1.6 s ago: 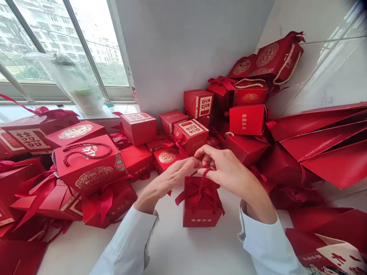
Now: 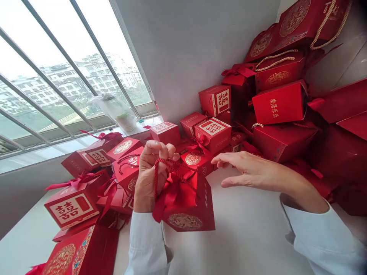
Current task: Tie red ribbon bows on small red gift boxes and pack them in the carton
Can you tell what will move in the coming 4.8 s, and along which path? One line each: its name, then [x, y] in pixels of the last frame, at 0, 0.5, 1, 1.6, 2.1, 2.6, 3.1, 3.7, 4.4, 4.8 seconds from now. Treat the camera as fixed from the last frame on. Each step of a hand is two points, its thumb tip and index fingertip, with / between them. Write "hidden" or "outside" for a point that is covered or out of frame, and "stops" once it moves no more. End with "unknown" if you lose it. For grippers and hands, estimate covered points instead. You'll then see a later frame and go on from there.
red gift box with bow and rope handles: [186, 200] [187, 202] [184, 201] [187, 208] [188, 211] [192, 216] [188, 199] [184, 202] [209, 203] [220, 193]
left hand: [168, 161]/[158, 149] [154, 170]/[148, 146] [159, 165]/[158, 149] [142, 172]/[137, 158] [141, 171]/[141, 149] [159, 163]/[153, 147] [162, 147]/[155, 144] [183, 167]/[192, 151] [202, 175]/[210, 155] [204, 207]/[204, 150]
right hand: [222, 183]/[213, 168] [220, 217]/[198, 161] [194, 204]/[196, 151] [199, 176]/[193, 179] [199, 167]/[198, 181] [200, 162]/[201, 178] [209, 209]/[193, 154] [217, 198]/[202, 155] [206, 178]/[205, 177] [215, 164]/[220, 165]

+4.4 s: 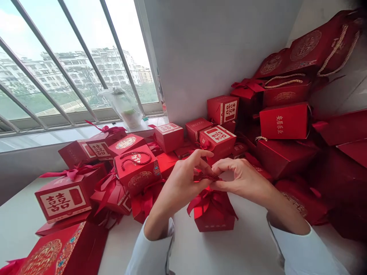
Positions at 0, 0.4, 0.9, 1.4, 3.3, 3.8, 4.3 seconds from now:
red gift box with bow and rope handles: [213, 209] [225, 200] [242, 185] [236, 194] hidden hidden hidden
left hand: [207, 180]/[218, 161] [207, 213]/[211, 156] [230, 209]/[215, 147] [223, 212]/[222, 156] unknown
right hand: [211, 184]/[210, 183] [223, 170]/[227, 172] [245, 146]/[246, 147] [240, 162]/[238, 161] unknown

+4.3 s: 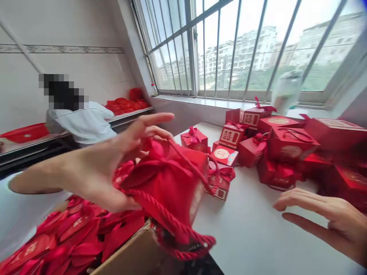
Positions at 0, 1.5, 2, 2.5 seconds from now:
red gift box with bow and rope handles: [167, 186] [301, 227] [303, 227] [296, 224]
left hand: [143, 201]/[171, 117] [237, 196]/[251, 210] [265, 202]/[334, 222] [259, 194]/[268, 184]
right hand: [284, 210]/[285, 207] [360, 233]/[356, 230] [326, 239]/[306, 225] [352, 265]/[354, 273]

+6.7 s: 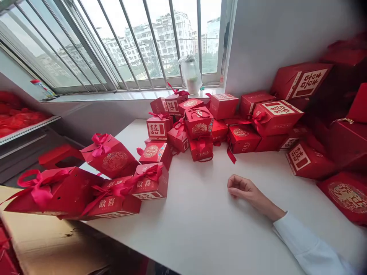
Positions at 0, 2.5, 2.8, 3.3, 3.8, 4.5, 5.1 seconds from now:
small red gift box with ribbon closure: hidden [251, 162] [264, 175] [260, 175] [259, 172] [266, 173] [265, 174]
red satin ribbon: hidden [259, 155] [271, 169] [264, 168] [260, 161] [267, 166] [265, 166]
right hand: [229, 187]/[231, 189] [295, 155]/[284, 153] [291, 157]/[286, 157] [304, 164]/[284, 151] [273, 164]/[271, 158] [304, 161]/[302, 174] [288, 164]/[288, 170]

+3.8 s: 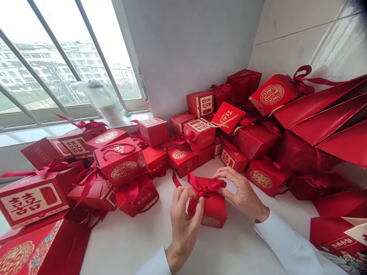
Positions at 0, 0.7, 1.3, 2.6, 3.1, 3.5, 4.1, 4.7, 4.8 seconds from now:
small red gift box with ribbon closure: [209, 203] [214, 203] [214, 204] [203, 223] [209, 220] [207, 219] [203, 211] stops
red satin ribbon: [205, 188] [212, 193] [211, 193] [210, 223] [209, 203] [194, 200] [202, 208] stops
left hand: [199, 197]/[198, 203] [203, 202]/[202, 208] [203, 202]/[203, 209] [185, 201]/[188, 203] [199, 202]/[199, 211] [201, 196]/[200, 200] [195, 197]/[199, 203] [190, 195]/[191, 202] [189, 196]/[190, 202]
right hand: [216, 186]/[212, 180] [234, 176]/[238, 187] [226, 183]/[228, 189] [293, 204]/[284, 215] [258, 157]/[260, 156] [209, 235]/[206, 206] [217, 195]/[210, 196] [212, 188]/[213, 194] [212, 189]/[211, 190]

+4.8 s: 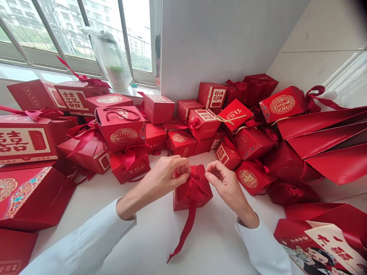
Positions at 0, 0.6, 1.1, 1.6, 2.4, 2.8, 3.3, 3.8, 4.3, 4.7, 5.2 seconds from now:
small red gift box with ribbon closure: [192, 189] [192, 191] [192, 192] [192, 192] [194, 198] [191, 189] stops
red satin ribbon: [193, 187] [193, 185] [194, 181] [196, 176] [198, 175] [203, 167] [207, 165] [204, 162] [205, 163] [202, 161] [203, 170]
left hand: [184, 174]/[184, 180] [187, 174]/[187, 180] [190, 173]/[190, 178] [193, 176]/[189, 179] [195, 174]/[193, 177] [193, 166]/[192, 170] [196, 157]/[183, 173] [197, 158]/[192, 176] [199, 167]/[198, 167] [197, 162]/[194, 172] [188, 150]/[183, 163]
right hand: [206, 173]/[205, 174] [200, 179]/[199, 176] [200, 173]/[195, 174] [209, 167]/[208, 170] [226, 165]/[223, 153] [228, 145]/[229, 132] [226, 143]/[221, 135] [206, 154]/[208, 168] [210, 148]/[209, 160] [210, 148]/[207, 159] [215, 147]/[212, 148]

